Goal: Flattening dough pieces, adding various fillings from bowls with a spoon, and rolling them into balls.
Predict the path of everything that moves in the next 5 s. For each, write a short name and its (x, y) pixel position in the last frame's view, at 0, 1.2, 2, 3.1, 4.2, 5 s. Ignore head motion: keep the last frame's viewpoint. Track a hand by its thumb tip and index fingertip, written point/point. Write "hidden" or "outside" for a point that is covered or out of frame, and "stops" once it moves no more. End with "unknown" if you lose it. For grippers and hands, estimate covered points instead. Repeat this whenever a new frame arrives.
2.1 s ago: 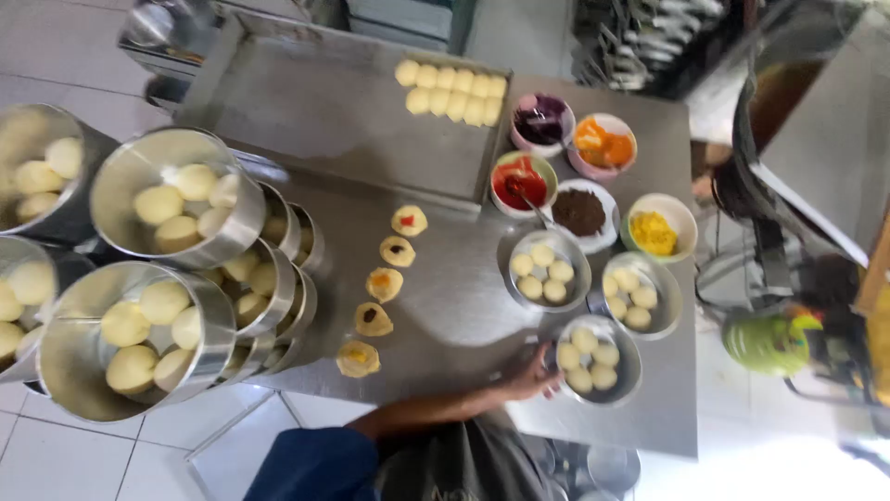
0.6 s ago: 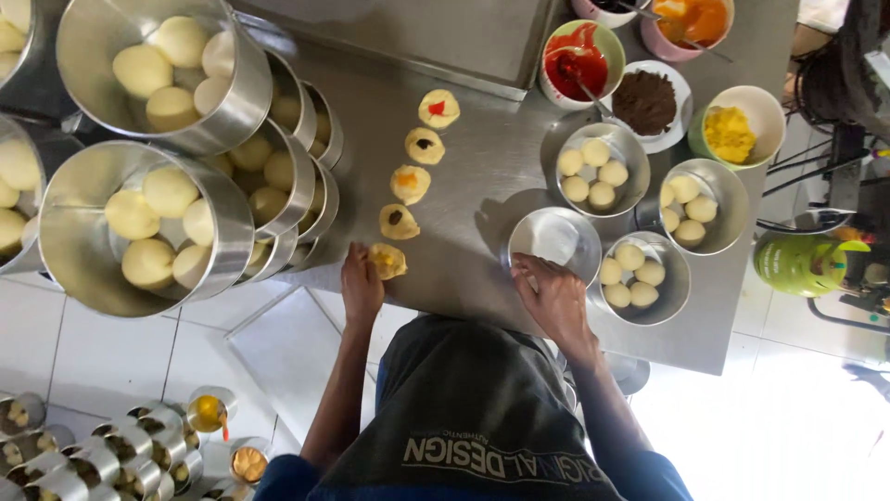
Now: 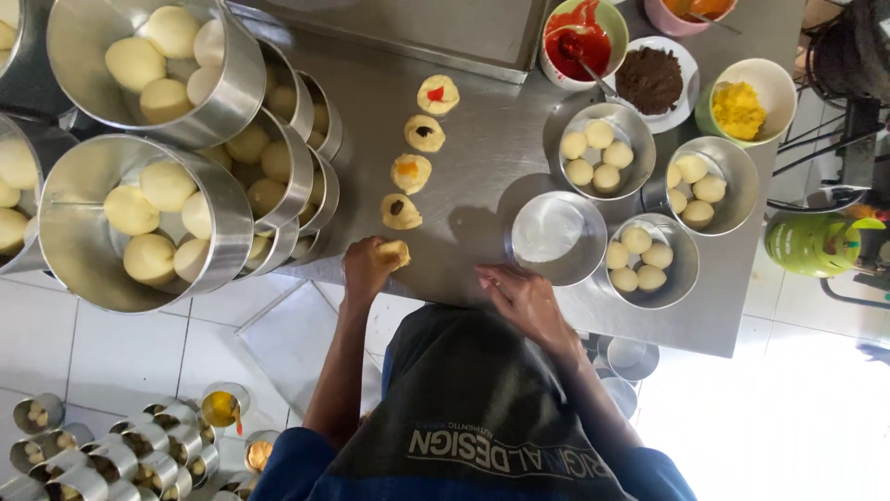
dough piece with yellow filling: (394, 253) (460, 227) (466, 237) (472, 246) (460, 209) (475, 222)
left hand: (396, 259)/(384, 250) (451, 251)/(451, 210) (468, 240)/(466, 237) (468, 247)/(466, 242) (418, 197)/(459, 188) (418, 178)/(498, 146)
right hand: (486, 285)/(476, 275) (470, 249)/(479, 224) (472, 231)/(473, 221) (479, 246)/(479, 239) (470, 228)/(465, 223) (462, 238)/(498, 192)

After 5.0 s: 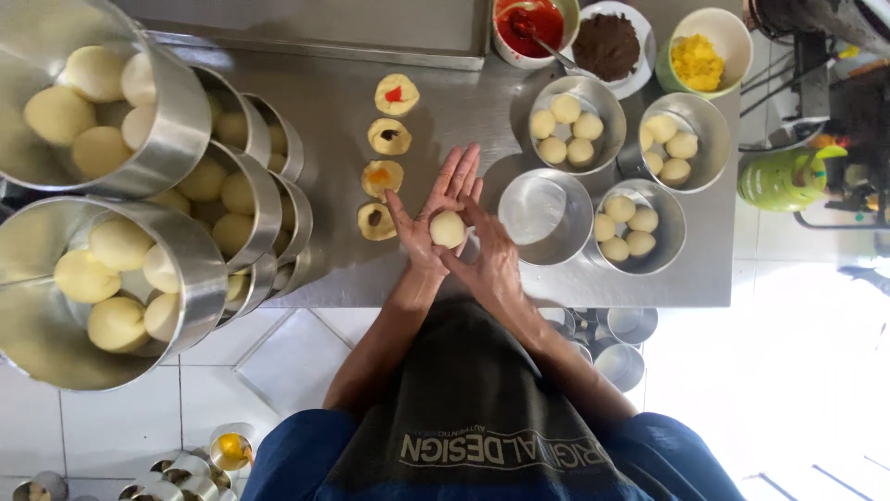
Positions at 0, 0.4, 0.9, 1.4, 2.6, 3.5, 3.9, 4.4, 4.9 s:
dough piece with yellow filling: (446, 230) (514, 217) (523, 194) stops
dough piece with chocolate filling: (377, 221) (377, 221) (377, 221) (375, 221) (433, 250) (434, 254) (432, 249) (437, 256) (445, 246)
left hand: (382, 193)/(459, 148) (374, 204)/(436, 162) (370, 232)/(425, 196) (377, 225)/(359, 218) (427, 269)/(412, 228) (436, 254)/(433, 251) (430, 257)/(434, 246) (437, 252)/(435, 248) (419, 235)/(417, 222)
right hand: (437, 247)/(466, 196) (505, 231)/(518, 197) (522, 209)/(532, 186) (527, 215)/(541, 185) (457, 283)/(453, 238) (442, 247)/(441, 244) (440, 255)/(435, 243) (442, 251)/(443, 248) (451, 248)/(450, 244)

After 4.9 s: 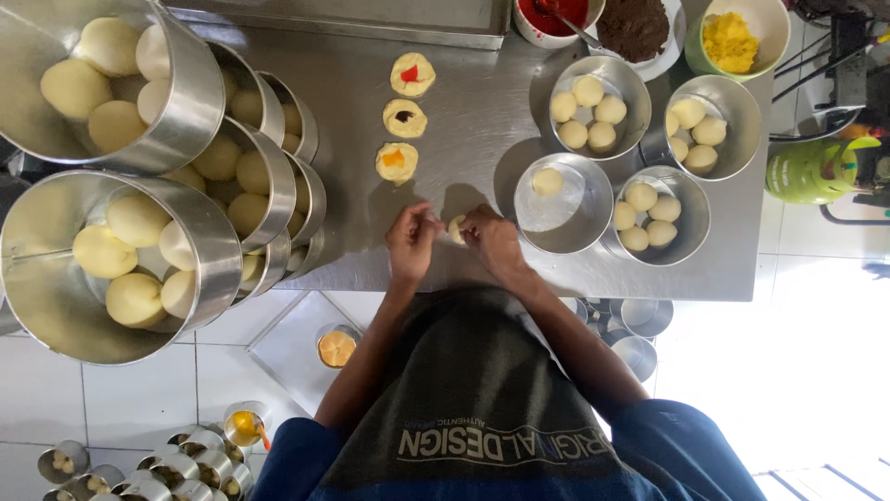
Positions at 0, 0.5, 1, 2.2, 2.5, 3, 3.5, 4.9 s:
dough piece with chocolate filling: (459, 230) (443, 200) (476, 225) (554, 205) (569, 201) stops
dough piece with orange filling: (396, 163) (396, 163) (396, 163) (396, 163) (396, 163) (406, 167) (432, 211) (443, 221)
left hand: (433, 218)/(431, 205) (371, 170)/(458, 136) (414, 173)/(502, 158) (556, 231)/(557, 203) (387, 187)/(365, 167) (394, 152)/(394, 154) (410, 200)/(410, 183) (446, 244)/(430, 205)
right hand: (465, 233)/(464, 229) (438, 241)/(435, 222) (460, 239)/(481, 191) (564, 219)/(572, 186) (568, 234)/(567, 216) (511, 250)/(504, 228) (470, 247)/(458, 229) (459, 247)/(456, 208)

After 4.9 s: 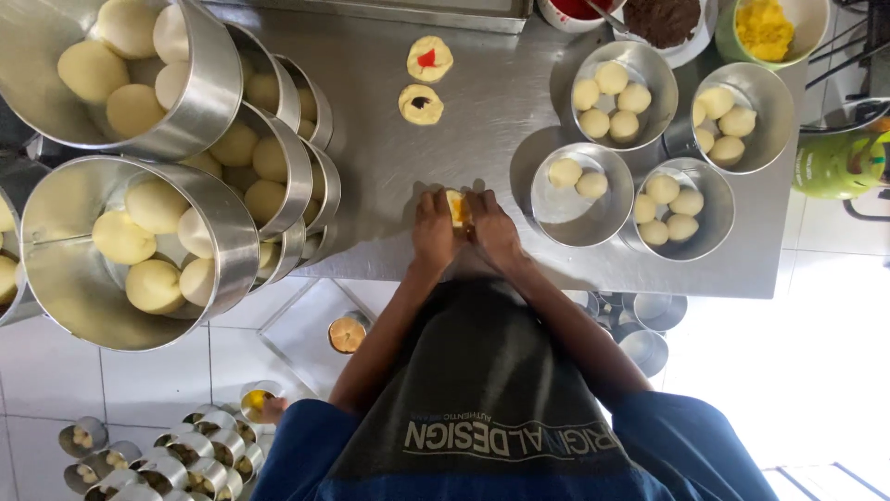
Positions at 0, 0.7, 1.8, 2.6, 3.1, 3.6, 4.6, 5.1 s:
dough piece with orange filling: (456, 209) (459, 225) (471, 230) (473, 223) (473, 203) (443, 198) (540, 194) (536, 185)
left hand: (459, 232)/(443, 192) (457, 225)/(458, 212) (468, 235)/(466, 225) (465, 226)/(463, 201) (440, 198)/(440, 175) (369, 161)/(462, 118) (383, 175)/(449, 145) (403, 164)/(413, 154)
right hand: (472, 235)/(470, 195) (463, 214)/(461, 209) (478, 225)/(477, 219) (474, 232)/(473, 220) (480, 210)/(480, 207) (447, 234)/(449, 221) (536, 206)/(543, 184) (529, 200)/(535, 181)

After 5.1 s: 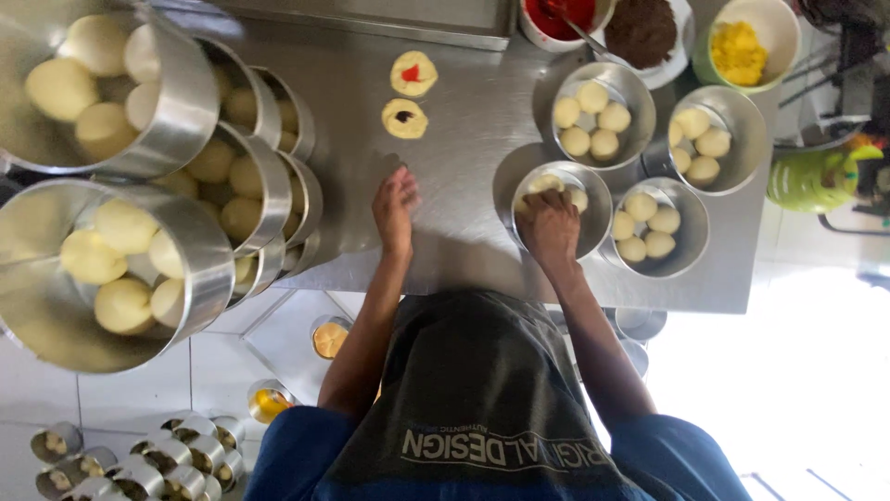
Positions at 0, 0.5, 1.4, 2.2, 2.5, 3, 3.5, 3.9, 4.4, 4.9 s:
dough piece with dark purple filling: (405, 118) (405, 124) (424, 215) (431, 221) (440, 234) (442, 230) (451, 234) (450, 233) (454, 192) (544, 212)
left hand: (392, 180)/(403, 170) (395, 120)/(394, 116) (417, 225)/(409, 188) (434, 230)/(423, 221) (439, 237)/(435, 228) (441, 241)/(437, 221) (448, 236)/(439, 226) (431, 205)/(429, 201) (381, 145)/(470, 114) (491, 194)/(517, 154)
right hand: (518, 219)/(524, 200) (548, 226)/(546, 202) (451, 262)/(452, 222) (440, 226)/(435, 216) (447, 227)/(443, 217) (452, 237)/(449, 226) (454, 237)/(457, 234) (460, 234)/(458, 228) (449, 227)/(453, 227) (532, 229)/(543, 197)

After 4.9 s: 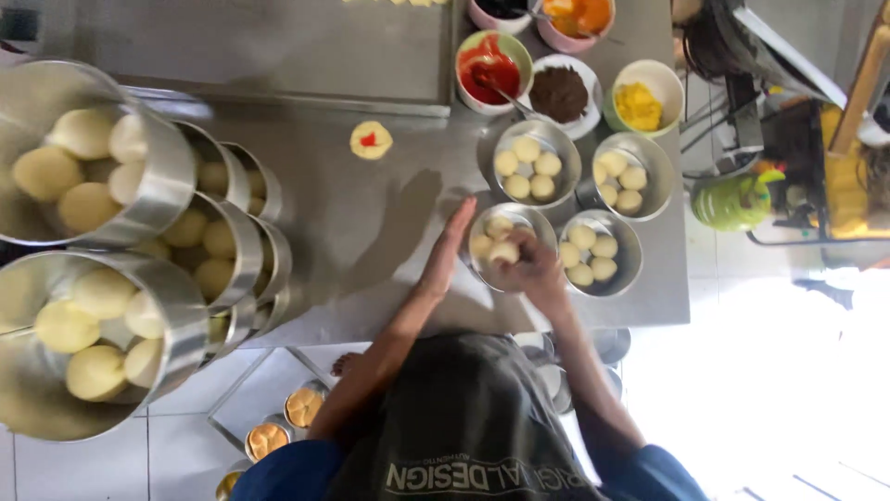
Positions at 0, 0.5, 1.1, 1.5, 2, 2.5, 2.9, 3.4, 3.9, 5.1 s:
dough piece with red filling: (370, 139) (370, 139) (370, 139) (365, 140) (378, 146) (385, 229) (371, 239) (367, 232) (368, 239) (372, 249)
left hand: (456, 239)/(475, 202) (501, 293)/(495, 271) (471, 254)/(476, 244) (359, 150)/(357, 142) (368, 131)/(368, 134) (373, 220)/(377, 218) (371, 259)/(358, 220) (370, 252)/(363, 219) (372, 252)/(365, 234) (377, 260)/(377, 247)
right hand: (496, 267)/(502, 238) (524, 267)/(520, 266) (512, 258)/(510, 246) (503, 277)/(499, 274) (491, 284)/(482, 269) (420, 273)/(413, 258) (398, 252)/(404, 232) (387, 240)/(385, 220) (391, 232)/(383, 225) (387, 250)/(386, 242)

